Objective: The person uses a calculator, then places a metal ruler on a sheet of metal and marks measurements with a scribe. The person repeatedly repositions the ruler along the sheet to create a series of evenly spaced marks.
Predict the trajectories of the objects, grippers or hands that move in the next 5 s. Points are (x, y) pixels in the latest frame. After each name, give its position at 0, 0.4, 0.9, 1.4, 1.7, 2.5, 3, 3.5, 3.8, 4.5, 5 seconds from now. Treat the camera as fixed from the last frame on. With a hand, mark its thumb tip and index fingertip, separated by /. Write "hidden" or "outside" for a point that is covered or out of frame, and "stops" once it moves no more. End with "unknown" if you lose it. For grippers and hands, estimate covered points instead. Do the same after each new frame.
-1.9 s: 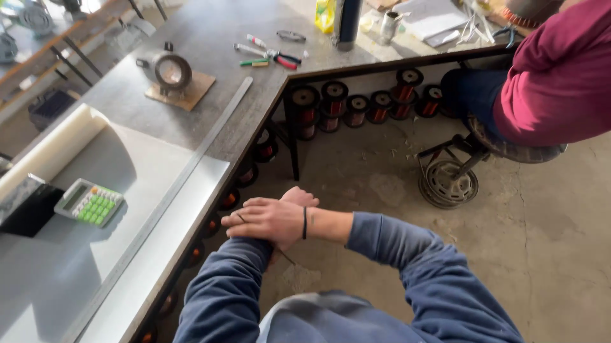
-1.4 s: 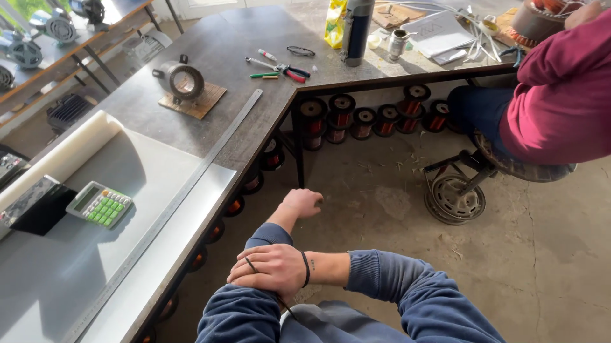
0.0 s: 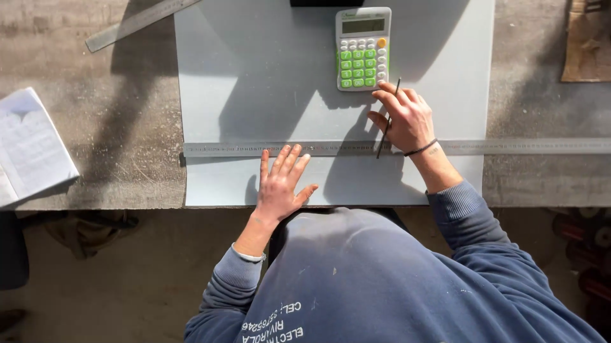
long thin metal scribe (nail): (389, 118) (362, 134) (349, 125) (349, 102) (351, 101) (353, 113) (354, 116) (354, 116) (354, 117) (352, 118) (383, 111)
left hand: (317, 190)/(307, 161) (303, 168)/(303, 143) (307, 166)/(305, 136) (314, 170)/(308, 133) stops
right hand: (368, 119)/(376, 98) (345, 121)/(344, 112) (337, 115)/(334, 104) (317, 109)/(323, 106) (317, 111)/(330, 110) (319, 115)/(334, 121) (320, 116)/(334, 122) (320, 116)/(333, 122) (319, 116)/(333, 122) (318, 116)/(334, 123) (372, 90)/(374, 84)

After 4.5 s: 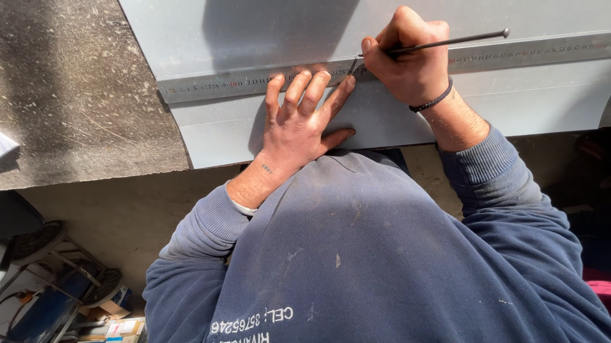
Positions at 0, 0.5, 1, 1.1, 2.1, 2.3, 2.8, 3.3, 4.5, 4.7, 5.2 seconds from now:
long thin metal scribe (nail): (432, 45) (507, 37) (526, 11) (485, 48) (475, 46) (505, 29) (473, 13) (459, 20) (493, 22) (497, 19) (499, 18)
left hand: (354, 129)/(351, 80) (356, 129)/(352, 81) (363, 131)/(358, 80) (363, 131)/(360, 78) (358, 135)/(378, 92) (371, 135)/(392, 95) (391, 156)/(402, 113) (361, 150)/(373, 107) (369, 143)/(377, 106) (370, 139)/(375, 104) (367, 120)/(360, 106)
right hand: (367, 40)/(395, 54) outside outside (466, 7)/outside (401, 28)/(408, 24) (434, 27)/(428, 44) (445, 27)/(418, 47) (437, 32)/(404, 55) (471, 29)/(428, 51) (476, 24)/(432, 49) (478, 24)/(435, 50)

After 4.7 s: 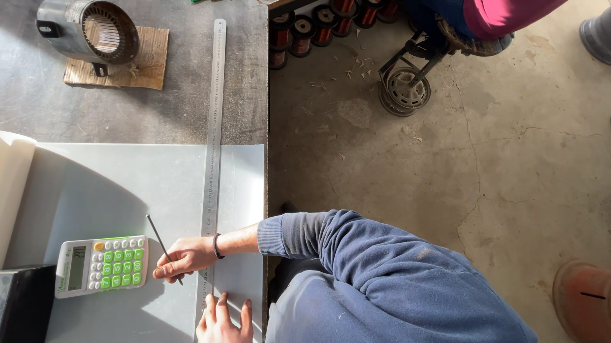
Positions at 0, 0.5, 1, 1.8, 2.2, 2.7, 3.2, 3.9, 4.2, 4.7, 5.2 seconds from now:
long thin metal scribe (nail): (165, 251) (166, 247) (172, 239) (149, 260) (117, 303) (92, 317) (98, 311) (112, 333) stops
left hand: (245, 303)/(221, 296) (233, 300)/(223, 302) (245, 295)/(231, 297) (209, 328)/(177, 319) outside outside outside outside outside outside outside
right hand: (156, 276)/(174, 284) (158, 271)/(177, 280) (162, 262)/(180, 272) (139, 282)/(148, 289) (91, 340)/(100, 330) outside outside/(103, 340) outside outside outside outside

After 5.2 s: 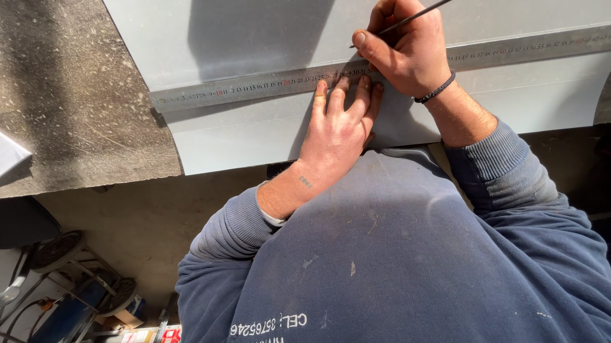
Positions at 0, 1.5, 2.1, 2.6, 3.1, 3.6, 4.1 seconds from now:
long thin metal scribe (nail): (409, 20) (417, 23) (421, 27) (429, 28) (429, 30) (429, 34) (429, 36)
right hand: (361, 37)/(377, 33) (364, 45)/(385, 45) (369, 44)/(386, 51) (366, 46)/(390, 51) stops

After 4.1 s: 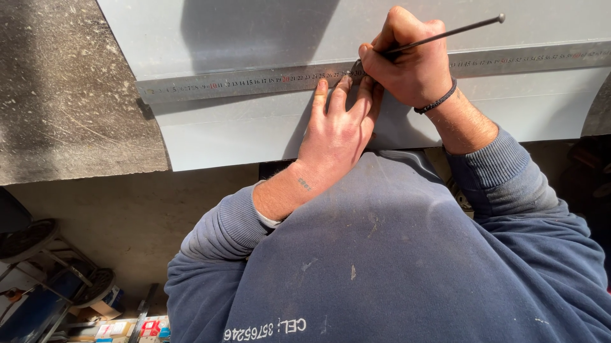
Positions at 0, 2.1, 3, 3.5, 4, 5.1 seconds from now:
long thin metal scribe (nail): (431, 39) (477, 30) (420, 36) (401, 48) (383, 59) (382, 57)
left hand: (363, 119)/(371, 83) (373, 138)/(378, 84) (374, 132)/(383, 81) (372, 121)/(382, 84) (372, 119)/(382, 84) (372, 116)/(382, 83)
right hand: (363, 46)/(391, 56) outside (397, 44)/(407, 46) (393, 45)/(404, 66) stops

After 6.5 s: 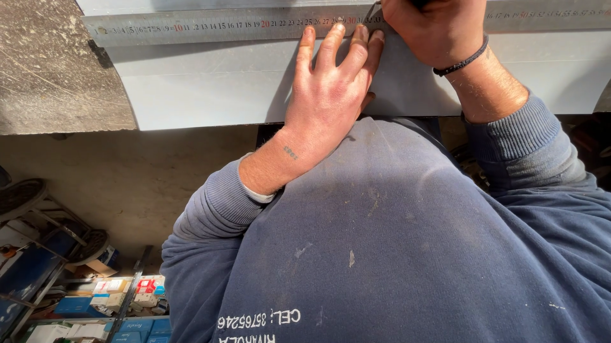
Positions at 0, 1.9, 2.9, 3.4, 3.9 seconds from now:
long thin metal scribe (nail): (379, 3) outside hidden hidden hidden
left hand: (366, 85)/(376, 33) (368, 95)/(376, 33) (381, 83)/(400, 52) (377, 83)/(397, 51) (379, 82)/(396, 54)
right hand: outside/(398, 14) outside outside/(431, 13) (410, 1)/(414, 22) (415, 4)/(420, 23)

